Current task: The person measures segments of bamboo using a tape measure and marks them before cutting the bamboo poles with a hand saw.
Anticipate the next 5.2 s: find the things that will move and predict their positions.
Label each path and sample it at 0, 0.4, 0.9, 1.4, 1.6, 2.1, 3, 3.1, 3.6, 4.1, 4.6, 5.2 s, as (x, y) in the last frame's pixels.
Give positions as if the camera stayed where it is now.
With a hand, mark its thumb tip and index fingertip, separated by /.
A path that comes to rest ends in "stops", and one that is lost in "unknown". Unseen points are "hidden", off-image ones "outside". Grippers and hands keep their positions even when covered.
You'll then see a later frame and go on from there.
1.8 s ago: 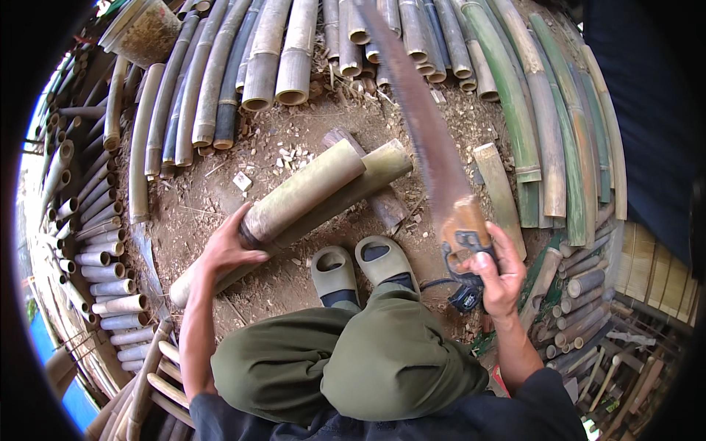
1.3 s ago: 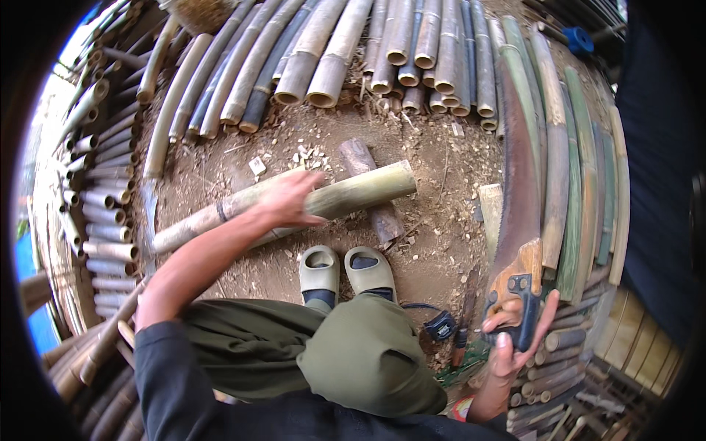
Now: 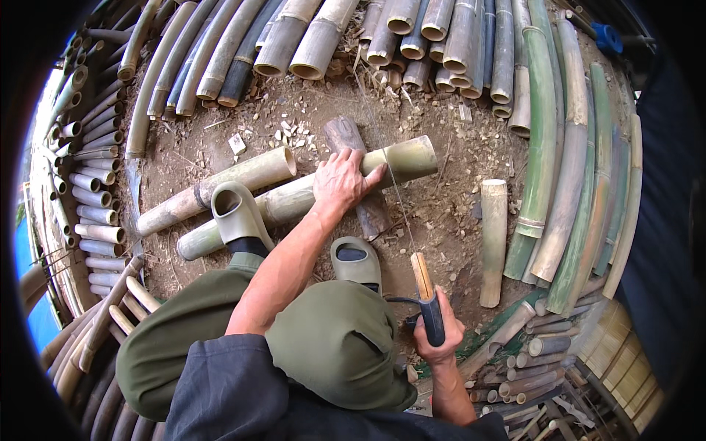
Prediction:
hand saw with wooden handle: (410, 237) (415, 251) (404, 212) (397, 171) (418, 286) (419, 278) (412, 246) (396, 171) (389, 186) (405, 242) (417, 283) (402, 185)
green bamboo pole: (307, 196) (309, 193) (311, 193) (313, 191) (304, 192) (305, 190) (309, 190) (311, 188) (303, 191) (302, 187) (302, 190) (316, 184)
left hand: (383, 170)/(358, 160) (381, 164)/(358, 155) (375, 190)/(357, 158) (371, 187)/(360, 152) (363, 190)/(353, 156) (363, 189)/(354, 152) (365, 191)/(356, 154) (369, 190)/(360, 155) (363, 189)/(354, 153) (359, 190)/(349, 155) (363, 192)/(352, 155) (368, 189)/(358, 152)
right hand: (422, 319)/(440, 287) (424, 328)/(439, 301) (414, 298)/(432, 268) (412, 269)/(429, 238) (424, 357)/(441, 329) (425, 359)/(444, 335) (420, 323)/(434, 295) (409, 265)/(427, 235) (409, 278)/(426, 245) (415, 318)/(432, 284) (428, 356)/(440, 327) (413, 280)/(430, 250)

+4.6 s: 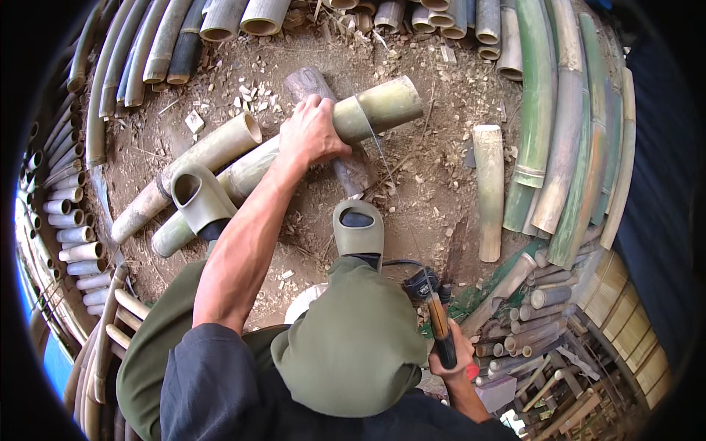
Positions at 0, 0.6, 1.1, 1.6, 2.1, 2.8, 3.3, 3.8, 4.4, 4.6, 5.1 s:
hand saw with wooden handle: (417, 248) (392, 139) (378, 138) (368, 119) (366, 105) (392, 208) (377, 149) (369, 136) (393, 209) (368, 133) (379, 182)
green bamboo pole: (276, 157) (289, 148) (278, 156) (274, 158) (308, 173) (320, 161) (328, 159) (328, 160) (316, 162) (328, 154) (321, 160)
left hand: (346, 150)/(330, 110) (352, 147)/(336, 106) (349, 153)/(335, 111) (339, 159)/(326, 119) (419, 128)/(406, 107) (411, 136)/(403, 120) (413, 131)/(405, 114) (416, 135)/(404, 114) (416, 128)/(405, 114) (414, 132)/(404, 116) (412, 132)/(400, 117)
right hand: (435, 328)/(447, 297) (413, 247)/(430, 211) (410, 244)/(426, 202) (396, 216)/(412, 172) (389, 222)/(404, 172) (423, 319)/(436, 280) (407, 271)/(426, 230) (396, 256)/(413, 212) (421, 302)/(437, 268) (398, 249)/(412, 207) (409, 280)/(427, 243)

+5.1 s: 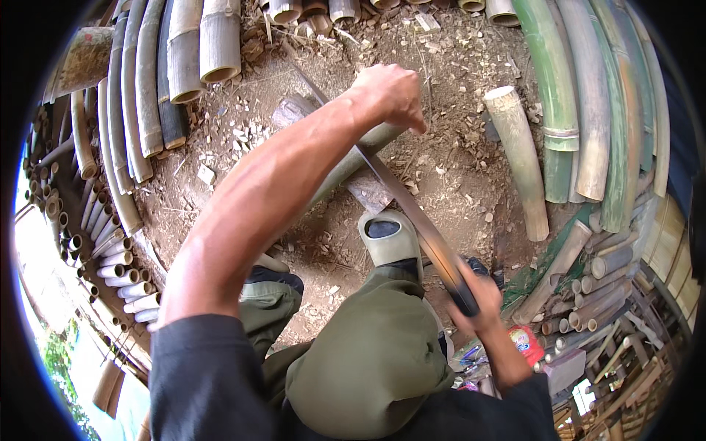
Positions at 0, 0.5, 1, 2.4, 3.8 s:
hand saw with wooden handle: (395, 190) (429, 233) (416, 204) (427, 211) (461, 222)
green bamboo pole: (333, 179) (329, 183) (330, 179) (331, 173) (266, 220)
left hand: (416, 125)/(397, 114) (420, 127)/(394, 114) (420, 121)/(402, 111) (418, 118)/(401, 108) (420, 98)/(392, 23)
right hand: (445, 286)/(456, 247) (463, 307)/(472, 271) (461, 299)/(469, 264) (468, 299)/(477, 265) (470, 268)/(479, 236)

